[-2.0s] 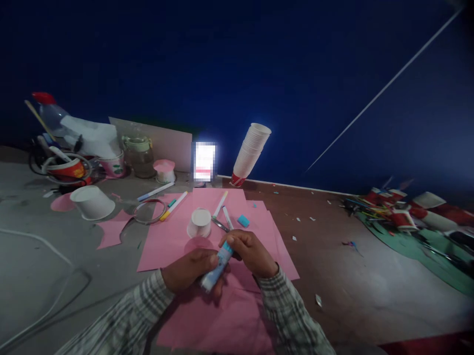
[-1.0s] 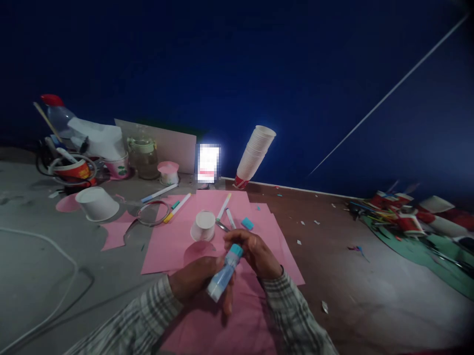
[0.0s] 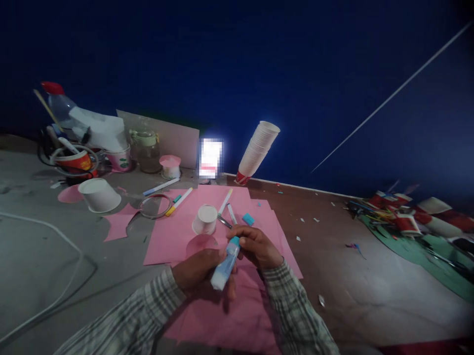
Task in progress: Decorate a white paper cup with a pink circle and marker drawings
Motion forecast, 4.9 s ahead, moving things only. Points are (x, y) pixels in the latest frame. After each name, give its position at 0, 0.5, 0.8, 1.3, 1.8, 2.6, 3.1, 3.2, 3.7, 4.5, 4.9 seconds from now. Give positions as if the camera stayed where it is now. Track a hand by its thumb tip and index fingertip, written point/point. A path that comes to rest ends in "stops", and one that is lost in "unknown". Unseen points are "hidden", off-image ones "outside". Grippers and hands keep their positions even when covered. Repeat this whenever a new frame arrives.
blue glue stick: (226, 263) (228, 270) (227, 265) (251, 240) (218, 244) (212, 257) (226, 251) (222, 252) (225, 257) (217, 258) (232, 251)
pink paper circle: (201, 245) (201, 245) (201, 245) (200, 250) (204, 254) (205, 254) stops
left hand: (227, 247)/(234, 274) (231, 253)/(236, 281) (229, 256)/(236, 284) (187, 230)/(180, 239) (202, 244)/(198, 246) (203, 244)/(201, 247) (198, 246)/(200, 242) (198, 247)/(200, 242) (200, 247)/(202, 243) stops
right hand: (237, 240)/(226, 239) (239, 241)/(230, 247) (249, 246)/(222, 242) (262, 218)/(246, 225) (222, 239)/(219, 236) (204, 264)/(203, 258) (222, 261)/(217, 247) (219, 262)/(215, 248) (221, 264)/(216, 255) (213, 265)/(208, 259) (229, 259)/(224, 246)

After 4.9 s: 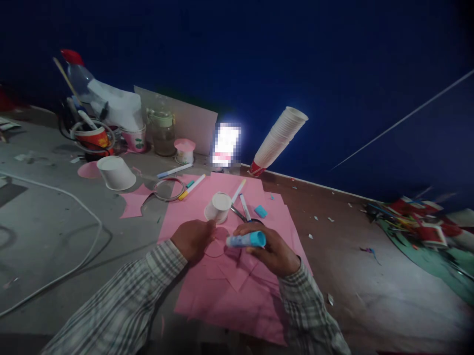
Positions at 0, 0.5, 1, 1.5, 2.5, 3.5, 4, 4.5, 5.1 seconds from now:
blue glue stick: (246, 240) (242, 240) (242, 245) (250, 230) (243, 243) (227, 252) (227, 249) stops
pink paper circle: (216, 243) (217, 241) (221, 236) (222, 228) (218, 240) stops
left hand: (211, 236)/(211, 231) (213, 231)/(215, 234) (221, 224)/(219, 229) (213, 225)/(220, 219) (208, 235)/(214, 225) (208, 236)/(215, 226) stops
right hand: (243, 247)/(237, 234) (244, 245)/(238, 237) (241, 239)/(231, 233) (254, 224)/(246, 220) (241, 258)/(233, 242) (223, 255)/(214, 252) (228, 254)/(219, 246) (227, 251)/(218, 252) (223, 254)/(215, 248)

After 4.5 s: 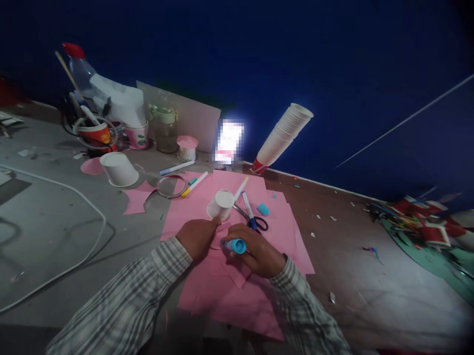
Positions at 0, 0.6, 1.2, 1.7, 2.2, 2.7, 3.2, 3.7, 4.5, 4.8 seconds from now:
blue glue stick: (235, 246) (232, 245) (233, 246) (263, 234) (241, 253) (244, 237) (256, 228) (233, 251) (236, 253) (243, 250)
pink paper circle: (220, 238) (220, 238) (219, 238) (221, 239) (223, 246) (230, 228) (224, 234) (222, 237) stops
left hand: (210, 233)/(218, 224) (209, 236)/(217, 226) (212, 232)/(218, 225) (213, 235)/(218, 223) (222, 234)/(220, 238) (225, 231)/(225, 222) (213, 231)/(221, 217) (214, 240)/(222, 228) (210, 244)/(221, 228) (213, 239)/(221, 228)
right hand: (231, 248)/(222, 249) (227, 251)/(219, 245) (229, 252)/(221, 244) (266, 242)/(256, 229) (241, 257)/(231, 246) (242, 234)/(235, 228) (256, 226)/(249, 221) (223, 262)/(218, 247) (233, 262)/(224, 256) (240, 257)/(230, 251)

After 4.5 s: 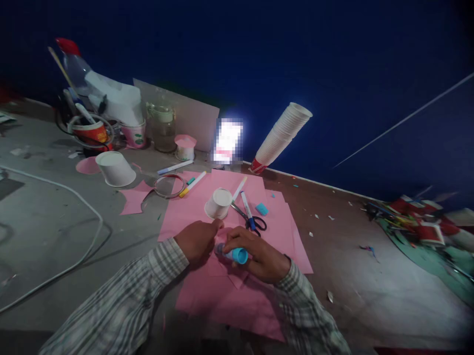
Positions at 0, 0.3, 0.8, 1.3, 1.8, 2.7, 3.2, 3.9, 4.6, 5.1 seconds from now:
blue glue stick: (234, 253) (241, 250) (233, 256) (233, 252) (249, 243) (274, 243) (242, 253) (241, 237) stops
pink paper circle: (221, 239) (221, 240) (221, 239) (221, 238) (224, 243) (225, 244) (224, 248) (228, 222) (224, 232) (225, 232)
left hand: (208, 244)/(219, 228) (211, 240)/(219, 228) (210, 243)/(220, 230) (211, 241)/(219, 230) (210, 244)/(219, 233) (210, 240)/(219, 232) (217, 246)/(226, 234) (226, 227)/(225, 220) (215, 233)/(220, 221) (214, 232)/(221, 221)
right hand: (231, 262)/(222, 256) (239, 257)/(228, 252) (229, 260)/(219, 257) (231, 259)/(221, 253) (247, 255)/(239, 243) (283, 243)/(265, 235) (237, 256)/(232, 247) (243, 227)/(235, 226) (227, 240)/(227, 232) (232, 243)/(229, 239)

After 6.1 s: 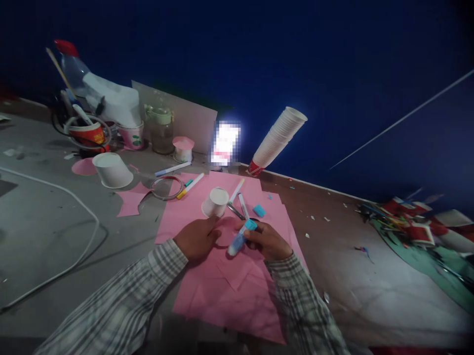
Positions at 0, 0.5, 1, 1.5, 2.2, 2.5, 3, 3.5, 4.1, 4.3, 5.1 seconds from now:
pink paper circle: (227, 233) (234, 235) (226, 238) (226, 235) (226, 237) (227, 240) (226, 240) (227, 241) (238, 231) (235, 225) (225, 234)
left hand: (218, 230)/(220, 222) (227, 236)/(223, 229) (219, 230)/(214, 238) (219, 232)/(215, 237) (218, 233)/(214, 236) (218, 234)/(215, 236) (218, 234)/(215, 237) (218, 234)/(214, 239) (226, 224)/(221, 230) (228, 227)/(217, 234) (217, 230)/(211, 237)
right hand: (240, 231)/(236, 229) (241, 234)/(238, 231) (243, 228)/(238, 226) (226, 245)/(226, 245) (229, 237)/(229, 239) (240, 234)/(243, 240) (231, 240)/(232, 240) (252, 243)/(244, 241) (249, 229)/(242, 222) (246, 224)/(239, 218) (223, 238)/(226, 238)

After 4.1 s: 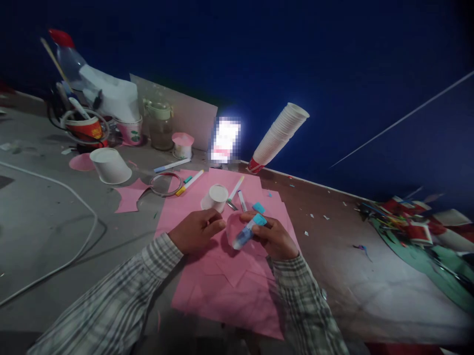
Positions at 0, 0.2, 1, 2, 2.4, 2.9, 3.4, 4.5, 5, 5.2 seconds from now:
blue glue stick: (249, 231) (245, 228) (232, 234) (234, 231) (247, 229) (234, 229) (240, 232) (244, 246) (244, 230) (239, 229)
pink paper circle: (237, 229) (234, 223) (225, 231) (225, 230) (225, 234) (224, 233) (224, 233) (228, 243) (233, 223) (228, 229)
left hand: (225, 221)/(220, 228) (227, 225)/(216, 232) (216, 227)/(211, 234) (216, 229)/(211, 234) (216, 229)/(211, 233) (216, 229)/(211, 234) (215, 228)/(211, 234) (223, 236)/(219, 228) (228, 226)/(216, 234) (219, 222)/(212, 235)
right hand: (249, 226)/(241, 219) (245, 222)/(239, 216) (222, 236)/(225, 235) (227, 230)/(229, 232) (241, 227)/(244, 230) (226, 229)/(227, 229) (235, 229)/(237, 230) (238, 244)/(233, 239) (243, 221)/(236, 218) (242, 219)/(234, 219)

